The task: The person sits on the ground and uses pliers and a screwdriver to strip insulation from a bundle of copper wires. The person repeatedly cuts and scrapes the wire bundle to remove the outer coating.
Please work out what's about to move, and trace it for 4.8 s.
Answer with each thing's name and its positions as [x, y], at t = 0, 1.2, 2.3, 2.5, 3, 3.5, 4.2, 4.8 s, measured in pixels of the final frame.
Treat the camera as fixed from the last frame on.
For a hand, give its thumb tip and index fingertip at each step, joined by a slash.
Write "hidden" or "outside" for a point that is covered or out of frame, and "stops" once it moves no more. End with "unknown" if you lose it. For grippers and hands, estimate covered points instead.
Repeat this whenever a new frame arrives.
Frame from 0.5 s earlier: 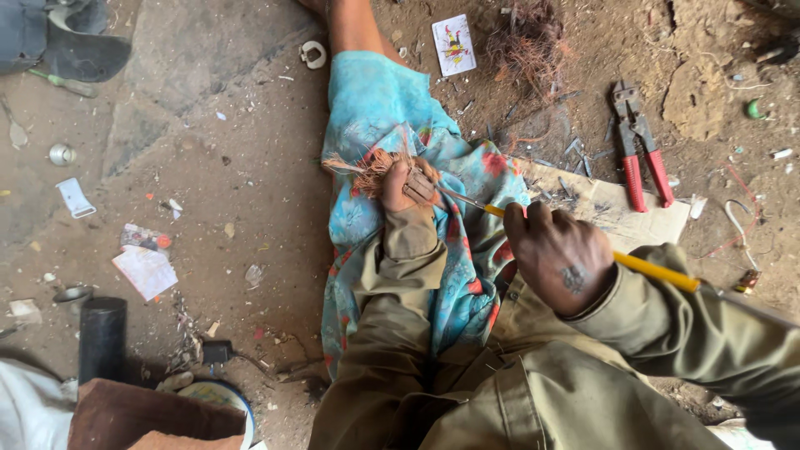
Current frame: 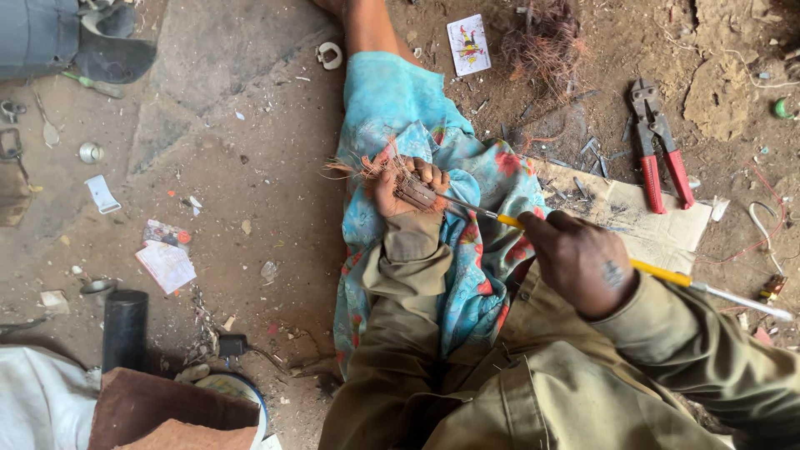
long yellow-handled screwdriver: [600, 254] [594, 264] [578, 273] [573, 280] [589, 266] [582, 270] [599, 278] [602, 267]
left hand: [386, 175]/[410, 167] [372, 178]/[404, 175] [377, 171]/[399, 162] [384, 171]/[405, 159] [385, 176]/[409, 169] [369, 183]/[401, 181] [376, 187]/[407, 181] [385, 187]/[416, 180]
right hand: [539, 238]/[521, 217] [541, 261]/[515, 228] [518, 256]/[505, 217] [519, 257]/[504, 217] [526, 264]/[511, 216] [520, 256]/[511, 240] [530, 260]/[520, 247] [533, 255]/[525, 243]

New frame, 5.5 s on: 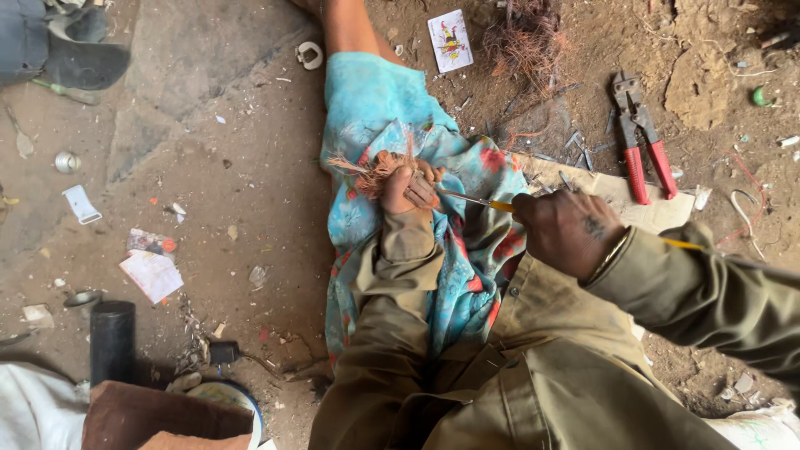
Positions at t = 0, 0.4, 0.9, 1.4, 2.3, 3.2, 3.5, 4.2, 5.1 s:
copper wire bundle on metal core: [401, 181] [404, 174] [388, 192] [389, 193] [407, 195] [451, 185] [453, 181] [443, 168] [455, 172]
long yellow-handled screwdriver: [600, 229] [587, 257] [593, 259] [591, 258] [462, 206] [489, 195] [502, 196] [541, 239] [500, 184]
left hand: [404, 172]/[418, 169] [397, 166]/[416, 159] [367, 182]/[398, 180] [368, 186]/[400, 184] [380, 175]/[417, 176] [443, 171]/[448, 170] [442, 171]/[454, 150] [423, 156]/[440, 149] [429, 158]/[453, 150]
right hand: [531, 218]/[522, 216] [516, 242]/[514, 225] [522, 247]/[513, 244] [522, 253]/[509, 246] [447, 214]/[447, 198] [480, 208]/[479, 205] [482, 207]/[481, 202] [502, 226]/[496, 202] [472, 184]/[478, 178]

